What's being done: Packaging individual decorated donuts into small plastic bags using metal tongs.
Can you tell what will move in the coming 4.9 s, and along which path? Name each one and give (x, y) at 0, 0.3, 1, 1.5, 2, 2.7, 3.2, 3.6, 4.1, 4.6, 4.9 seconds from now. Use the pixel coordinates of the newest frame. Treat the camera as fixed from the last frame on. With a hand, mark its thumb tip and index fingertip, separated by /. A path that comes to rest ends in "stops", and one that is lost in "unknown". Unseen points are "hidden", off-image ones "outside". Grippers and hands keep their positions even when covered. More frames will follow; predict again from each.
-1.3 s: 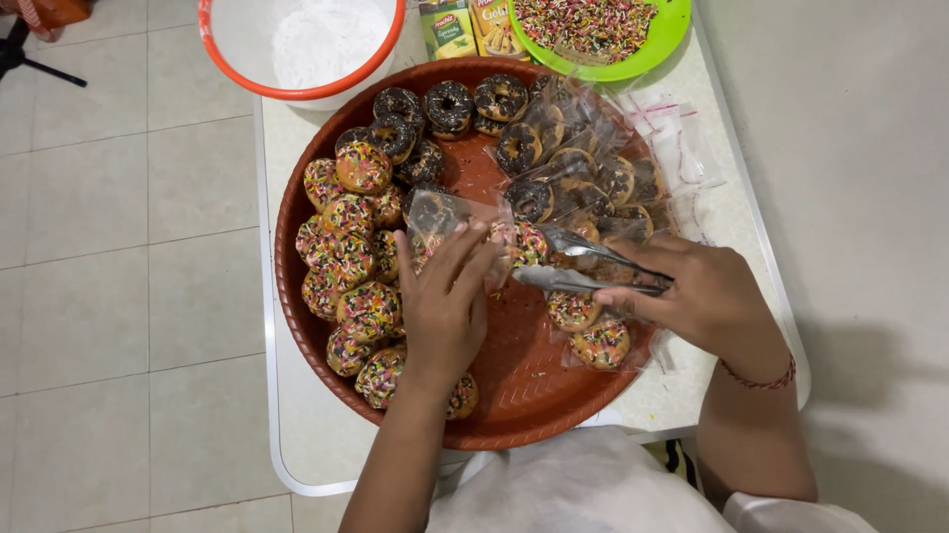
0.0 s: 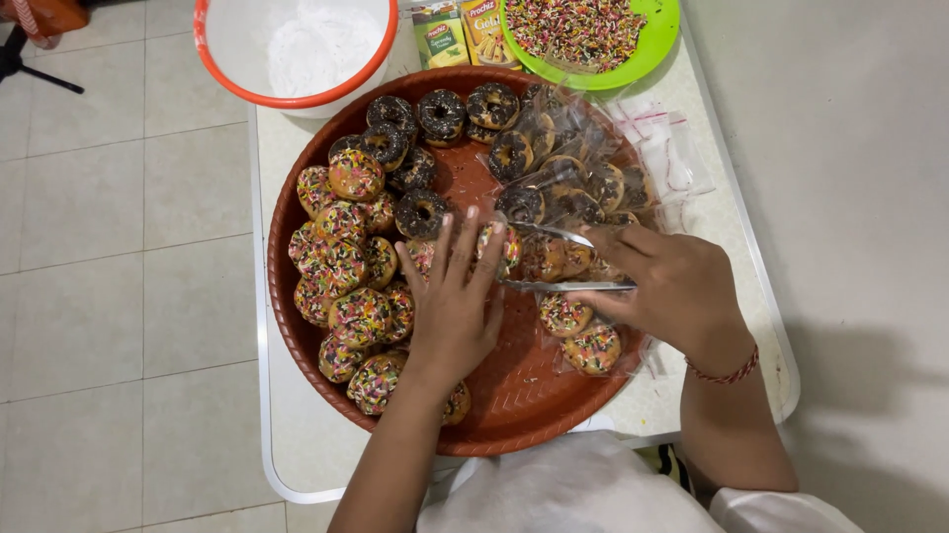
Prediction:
metal tongs: (571, 264) (572, 261) (569, 267) (580, 252) (539, 282) (528, 280) (532, 283) (591, 262) (547, 302) stops
rainbow sprinkle donut: (492, 249) (493, 240) (485, 247) (505, 216) (465, 254) (451, 248) (446, 250) (453, 246) stops
small clear plastic bag: (472, 246) (463, 237) (472, 246) (476, 207) (438, 245) (441, 243) (441, 247) (435, 242) (442, 241) (448, 243) (452, 243)
left hand: (495, 290)/(506, 227) (501, 290)/(512, 229) (509, 297)/(517, 227) (417, 286)/(328, 254) (454, 229)/(430, 211) (455, 229)/(435, 211) (442, 228)/(427, 214) (437, 231)/(427, 212) (409, 226)/(436, 204) (459, 236)/(442, 215) (464, 237)/(446, 215)
right hand: (569, 293)/(582, 233) (566, 294)/(587, 235) (561, 301)/(580, 242) (581, 285)/(605, 230) (539, 317)/(563, 261) (525, 314)/(551, 259) (538, 325)/(563, 259) (605, 298)/(603, 276) (578, 318)/(574, 339) (567, 325)/(564, 328) (568, 322)/(564, 328)

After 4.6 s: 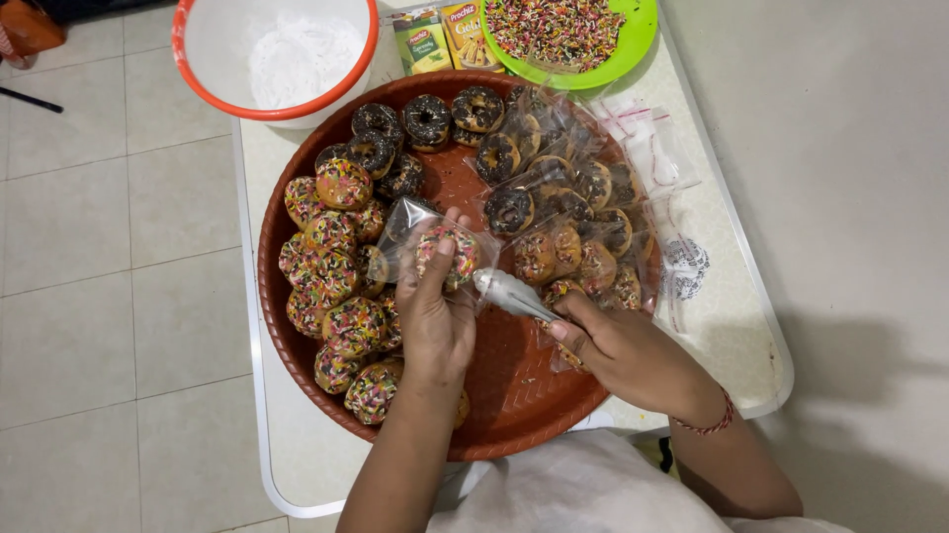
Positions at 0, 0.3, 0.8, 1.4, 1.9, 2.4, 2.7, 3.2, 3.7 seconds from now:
left hand: (447, 243)/(430, 222) (452, 243)/(434, 222) (456, 242)/(437, 221) (462, 246)/(446, 224) (467, 247)/(449, 227) (459, 241)/(453, 226) (465, 246)/(457, 230) (467, 248)/(461, 231) (466, 250)/(465, 234)

